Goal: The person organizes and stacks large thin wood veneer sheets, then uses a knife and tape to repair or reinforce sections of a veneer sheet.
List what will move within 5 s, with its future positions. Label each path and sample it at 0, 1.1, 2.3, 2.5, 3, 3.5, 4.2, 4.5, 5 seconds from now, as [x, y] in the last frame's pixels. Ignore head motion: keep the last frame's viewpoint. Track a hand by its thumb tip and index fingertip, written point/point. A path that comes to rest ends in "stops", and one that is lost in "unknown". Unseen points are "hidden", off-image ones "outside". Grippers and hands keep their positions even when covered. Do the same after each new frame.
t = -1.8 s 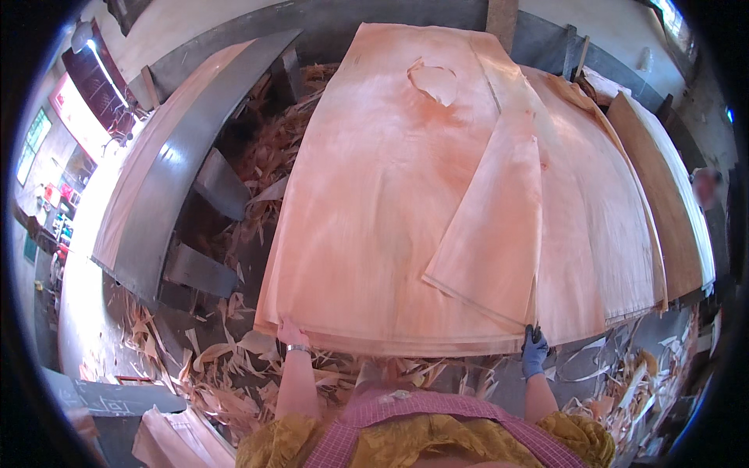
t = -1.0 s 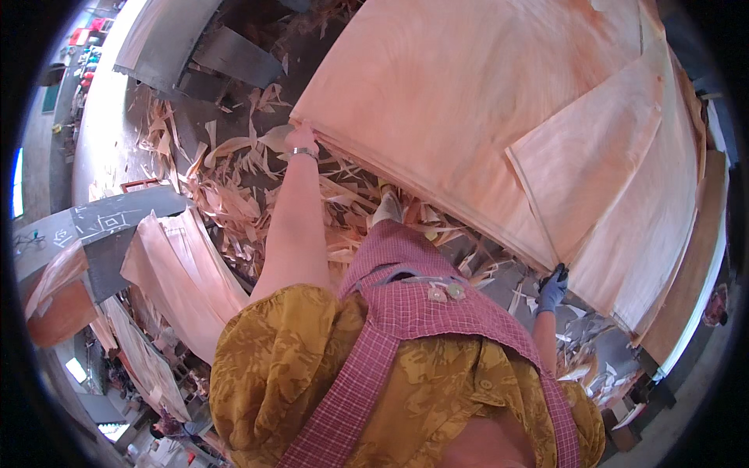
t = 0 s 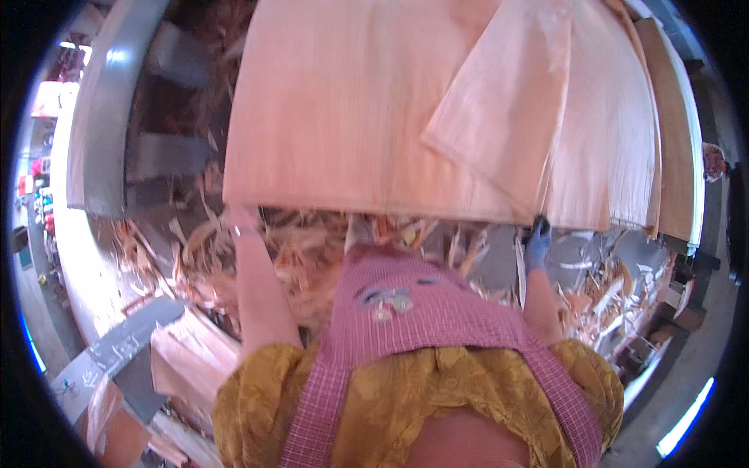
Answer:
large veneer sheet: [392, 105] [471, 40] [438, 17] stops
long bamboo stick: [545, 181] [612, 123] [448, 18] [444, 23] [360, 18] [116, 87] [112, 63] outside outside
small dark knife: [541, 225] [574, 270] [464, 224] [461, 219] [421, 207] [212, 180] [209, 96] [205, 7] outside
left hand: [242, 192]/[240, 193] [376, 190]/[367, 158] [359, 192]/[356, 164] [353, 216]/[350, 191] [325, 222]/[319, 197] [153, 152]/[159, 154] [115, 163]/[111, 165] [108, 143]/[103, 146] outside
right hand: [541, 217]/[536, 219] [575, 264]/[575, 266] [453, 220]/[451, 233] [450, 221]/[448, 231] [405, 207]/[407, 218] [204, 184]/[206, 179] [202, 93]/[210, 91] [198, 10]/[205, 8] outside

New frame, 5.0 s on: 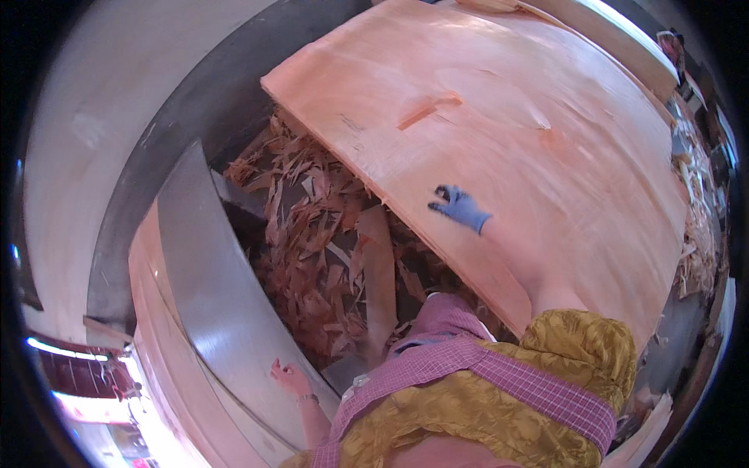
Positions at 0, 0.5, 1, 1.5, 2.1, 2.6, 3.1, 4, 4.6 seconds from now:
long bamboo stick: [199, 357] [199, 357] [199, 357] [199, 357] [328, 426] [327, 424] outside [272, 466] hidden
small dark knife: [442, 193] [466, 96] [455, 73] [418, 311] [486, 351] [481, 418] outside outside outside
small leaf-shaped veneer scrap: [517, 108] [462, 86] [443, 86] [385, 322] [473, 372] hidden hidden hidden hidden
large veneer sheet with a hole: [170, 351] [170, 351] [170, 351] [170, 351] [170, 351] [170, 351] [170, 351] [170, 351] outside
left hand: [287, 368]/[277, 361] [305, 328]/[297, 320] [314, 309]/[308, 302] [313, 417]/[303, 412] outside outside outside outside outside
right hand: [430, 206]/[439, 190] [462, 100]/[468, 96] [448, 76]/[450, 69] [416, 314]/[416, 311] [486, 360]/[485, 354] [481, 424]/[477, 422] outside outside outside

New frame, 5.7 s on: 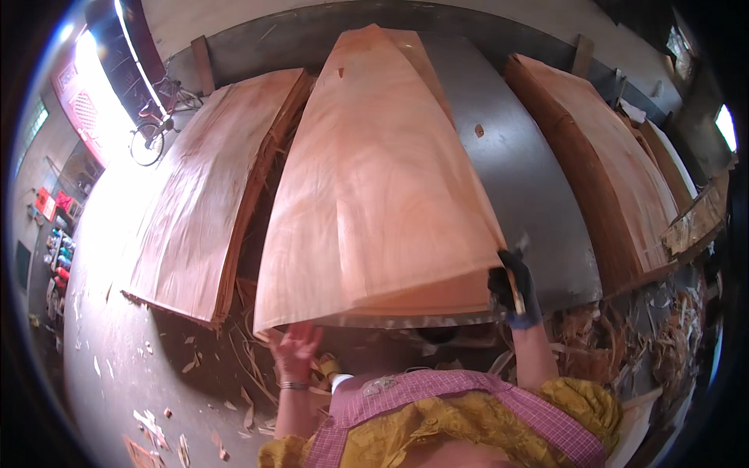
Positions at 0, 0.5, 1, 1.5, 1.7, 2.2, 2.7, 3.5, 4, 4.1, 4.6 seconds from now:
long bamboo stick: [516, 295] hidden hidden hidden hidden [568, 222] [624, 212] [608, 189] stops
small dark knife: [518, 252] [578, 316] [592, 274] [597, 271] [588, 286] [583, 333] [631, 287] [621, 212] [578, 143] [570, 131] [554, 122]
large veneer sheet with a hole: [374, 181] [448, 199] [461, 171] [548, 196] [512, 169] [513, 180] [465, 108] stops
left hand: [264, 332]/[295, 321] [316, 344]/[324, 334] [381, 281]/[384, 286] [438, 281]/[427, 281] [515, 288]/[501, 269] [524, 289]/[507, 268] [564, 267]/[556, 252] [556, 237]/[550, 241] [531, 127]/[526, 123] [522, 120]/[516, 115] [504, 104]/[496, 96]
right hand: [505, 255]/[504, 264] [569, 318]/[566, 313] [586, 268]/[588, 280] [592, 270]/[589, 275] [589, 286]/[588, 290] [582, 327]/[579, 331] [629, 283]/[625, 288] [622, 214]/[621, 212] [580, 144]/[580, 143] [572, 132]/[573, 130] [557, 123]/[555, 123]

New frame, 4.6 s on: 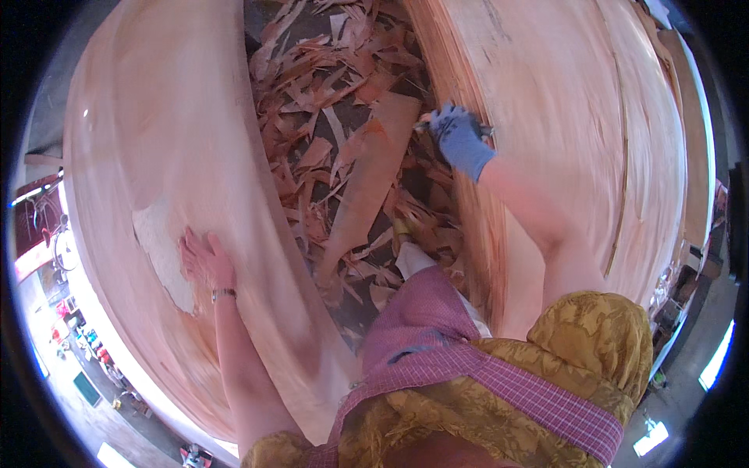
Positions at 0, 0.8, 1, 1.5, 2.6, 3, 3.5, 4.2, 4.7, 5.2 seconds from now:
small dark knife: [435, 123] [416, 149] [400, 149] [369, 40] [98, 36] [79, 135] [147, 169] [169, 143] [147, 208] [154, 215]
long ragged veneer offcut: [372, 175] [372, 175] [377, 164] [305, 61] hidden [83, 226] [152, 265] [175, 268] [182, 274] [194, 283]
left hand: [210, 234]/[185, 227] [195, 265]/[175, 267] [194, 257]/[172, 264] [214, 247]/[191, 238] unknown
right hand: [442, 130]/[439, 120] [404, 149]/[408, 153] [398, 146]/[396, 148] [351, 52]/[339, 42] [96, 40]/[87, 28] [76, 127]/[70, 138] [144, 164]/[135, 179] [169, 137]/[159, 152] [149, 213]/[138, 215] [154, 216]/[144, 219]

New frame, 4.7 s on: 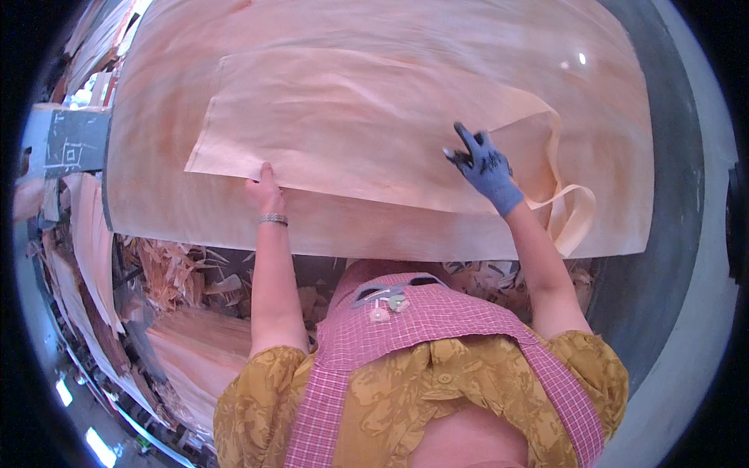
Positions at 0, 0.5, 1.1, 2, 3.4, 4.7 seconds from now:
small dark knife: [459, 158] [445, 142] [284, 126] [404, 211] [432, 92] [434, 200]
left hand: [266, 160]/[265, 168] [344, 142]/[326, 113] [266, 135]/[262, 119] [294, 136]/[264, 118] [350, 121]/[346, 86] [431, 132]/[431, 97]
right hand: [452, 159]/[459, 132] [444, 144]/[448, 119] [293, 139]/[301, 129] [419, 217]/[418, 210] [436, 97]/[439, 92] [448, 208]/[450, 199]

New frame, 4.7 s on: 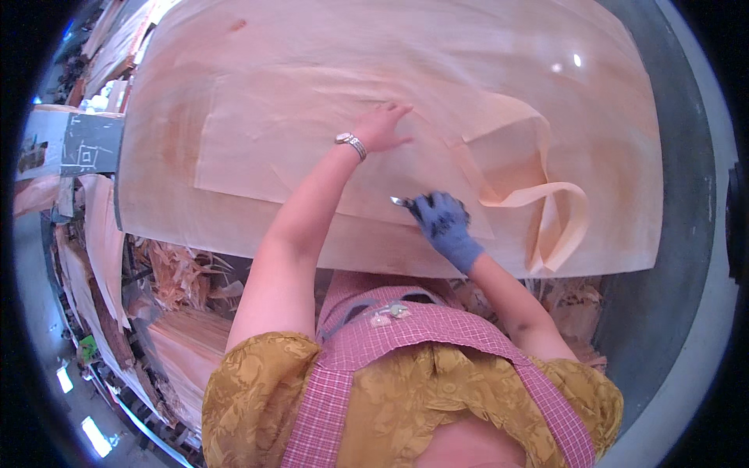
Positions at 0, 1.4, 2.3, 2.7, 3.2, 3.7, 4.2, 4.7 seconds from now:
small dark knife: [405, 204] [390, 182] [389, 182] [385, 180] [399, 168] [399, 181] [169, 169] [42, 183]
long ragged veneer offcut: [351, 129] [315, 69] [402, 57] outside [210, 43] stops
white tape strip: hidden hidden hidden hidden hidden [45, 176] [44, 173] [51, 198]
left hand: [402, 136]/[402, 102] [227, 6]/[229, 4] [423, 97]/[427, 74] [237, 13]/[234, 15] [167, 137]/[161, 126] [68, 173]/[73, 170] [48, 167]/[50, 164] [67, 190]/[69, 180]
right hand: [420, 212]/[421, 203] [395, 189]/[400, 176] [390, 190]/[397, 174] [392, 188]/[398, 173] [401, 177]/[408, 162] [388, 176]/[404, 173] [164, 170]/[171, 172] [42, 190]/[45, 183]

